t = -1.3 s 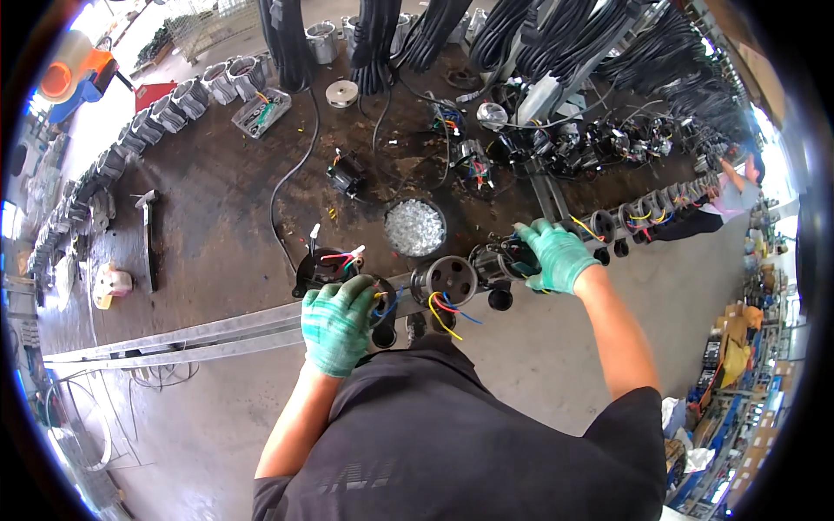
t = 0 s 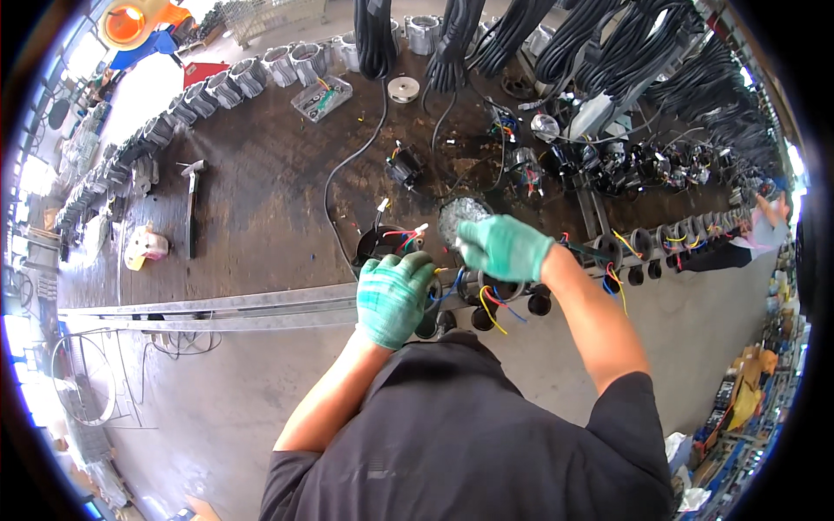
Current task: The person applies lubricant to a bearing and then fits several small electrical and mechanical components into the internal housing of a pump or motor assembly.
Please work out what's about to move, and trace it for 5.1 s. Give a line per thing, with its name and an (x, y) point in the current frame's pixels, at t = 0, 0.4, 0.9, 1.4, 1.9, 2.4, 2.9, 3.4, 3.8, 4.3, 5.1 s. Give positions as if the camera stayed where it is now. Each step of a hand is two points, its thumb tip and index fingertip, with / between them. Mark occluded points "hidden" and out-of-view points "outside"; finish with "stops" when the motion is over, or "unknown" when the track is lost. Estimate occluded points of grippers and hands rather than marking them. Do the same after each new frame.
green-handled crimping pliers: (568, 253) (568, 253) (568, 253) (559, 266) (462, 312) (444, 311) (492, 302) (557, 246) (560, 261) stops
left hand: (426, 280)/(431, 267) (424, 286)/(430, 270) (427, 293)/(431, 277) (420, 289)/(429, 279) (421, 290)/(431, 279) (421, 292)/(428, 281) (426, 288)/(429, 282) (427, 296)/(429, 285) (422, 299)/(421, 290) (426, 300)/(422, 292) (429, 271)/(434, 256)
right hand: (466, 249)/(469, 243) (450, 280)/(456, 267) (451, 286)/(458, 279) (569, 290)/(573, 243) (463, 333)/(470, 288) (452, 327)/(454, 300) (503, 327)/(496, 272) (550, 260)/(560, 227) (431, 264)/(416, 243) (430, 252)/(428, 239) (446, 264)/(451, 256)

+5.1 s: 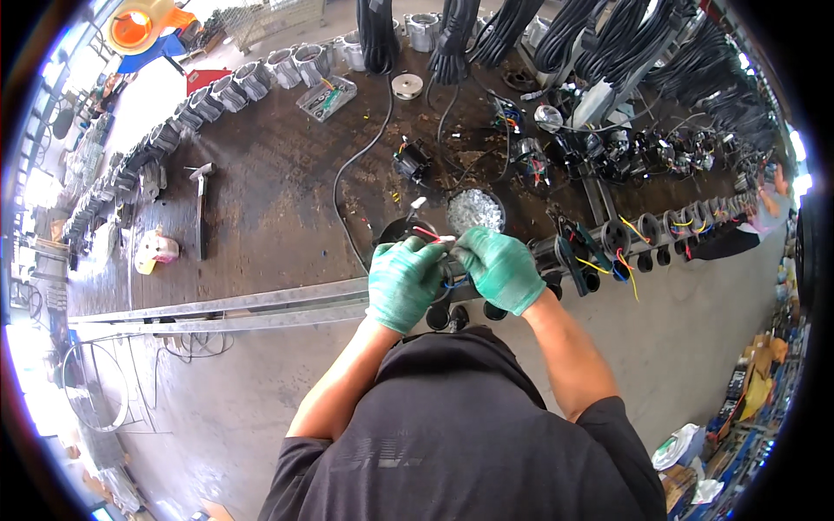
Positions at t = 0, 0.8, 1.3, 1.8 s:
left hand: (441, 260)/(445, 245) (443, 263)/(444, 246) (446, 266)/(444, 259) (452, 273)/(448, 268)
right hand: (457, 252)/(461, 245) (491, 274)/(484, 267) (487, 285)/(481, 277) (480, 278)/(471, 268)

